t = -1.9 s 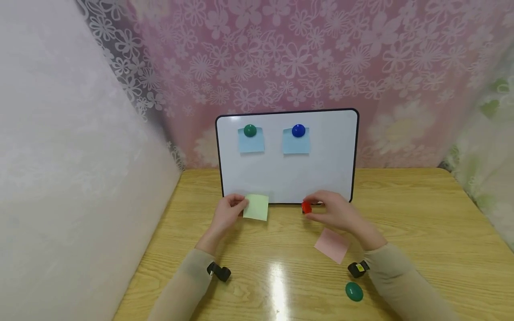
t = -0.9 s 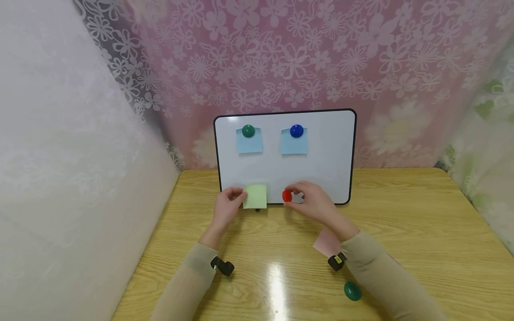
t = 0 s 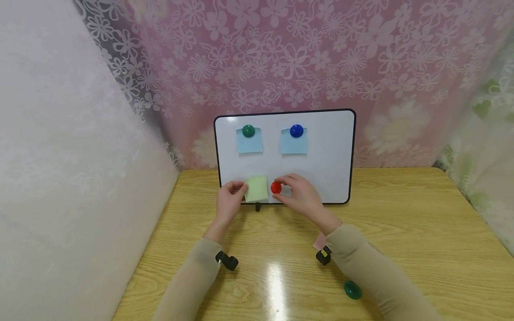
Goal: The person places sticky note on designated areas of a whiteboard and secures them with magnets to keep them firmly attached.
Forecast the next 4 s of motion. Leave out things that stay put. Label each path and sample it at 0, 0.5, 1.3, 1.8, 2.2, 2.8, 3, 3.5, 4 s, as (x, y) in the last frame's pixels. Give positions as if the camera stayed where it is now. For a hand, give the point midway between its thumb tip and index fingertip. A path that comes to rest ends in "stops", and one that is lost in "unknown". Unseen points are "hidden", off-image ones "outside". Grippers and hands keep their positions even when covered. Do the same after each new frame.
red round magnet: (276, 187) (268, 183) (257, 175) (254, 171) stops
left hand: (253, 185) (252, 180) (249, 174) (249, 175) (249, 175) (250, 175) (250, 175) (247, 182) (246, 185)
right hand: (280, 189) (271, 185) (261, 177) (259, 172) (257, 173) (258, 172) (258, 173) (264, 176) (271, 186)

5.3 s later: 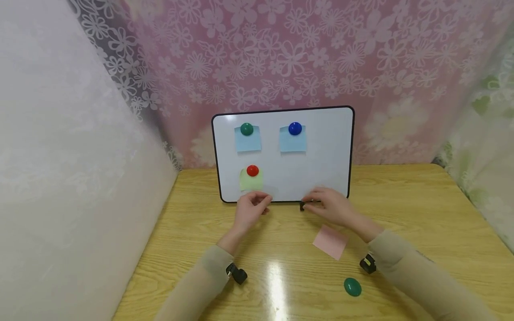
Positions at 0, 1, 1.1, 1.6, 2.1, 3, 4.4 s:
left hand: (277, 197) (317, 218) (321, 220) (330, 223) (334, 224) (334, 227) (333, 230)
right hand: (308, 205) (340, 240) (342, 244) (347, 266) (350, 279) (352, 287) (356, 284)

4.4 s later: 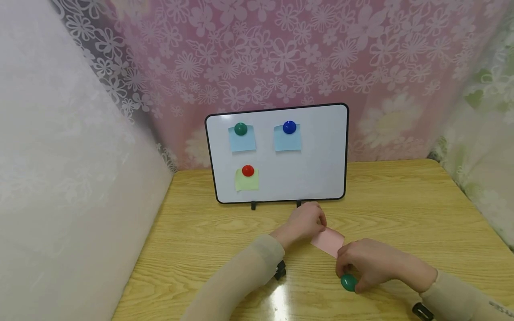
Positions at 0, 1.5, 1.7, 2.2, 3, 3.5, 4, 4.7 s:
pink sticky note: (328, 242) (322, 237) (321, 237) (318, 236) (311, 233) (306, 231) (302, 227) (297, 220)
green round magnet: (349, 282) (348, 279) (347, 278) (345, 272) (341, 262) (339, 258) (338, 254) (338, 241)
left hand: (329, 228) (322, 222) (322, 222) (321, 220) (314, 218) (308, 216) (303, 213) (297, 207)
right hand: (353, 282) (351, 279) (350, 278) (349, 273) (343, 263) (341, 260) (341, 256) (341, 243)

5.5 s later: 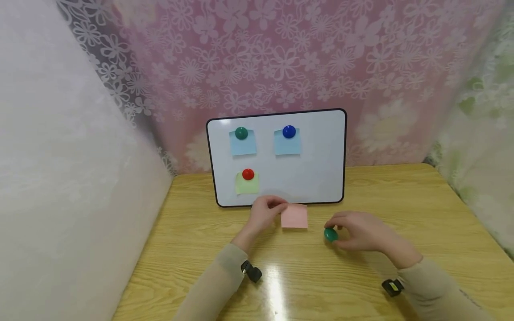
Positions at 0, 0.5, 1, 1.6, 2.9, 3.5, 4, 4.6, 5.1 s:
pink sticky note: (294, 216) (291, 216) (290, 216) (290, 215) (293, 202) (294, 198) (293, 193) (293, 192) (291, 189)
green round magnet: (331, 235) (324, 230) (321, 228) (320, 223) (309, 203) (306, 198) (302, 189) (298, 183) (296, 180)
left hand: (292, 204) (289, 204) (288, 205) (288, 203) (291, 192) (293, 188) (293, 183) (292, 180) (293, 177)
right hand: (335, 235) (328, 231) (325, 229) (324, 225) (314, 204) (310, 199) (306, 191) (303, 183) (301, 180)

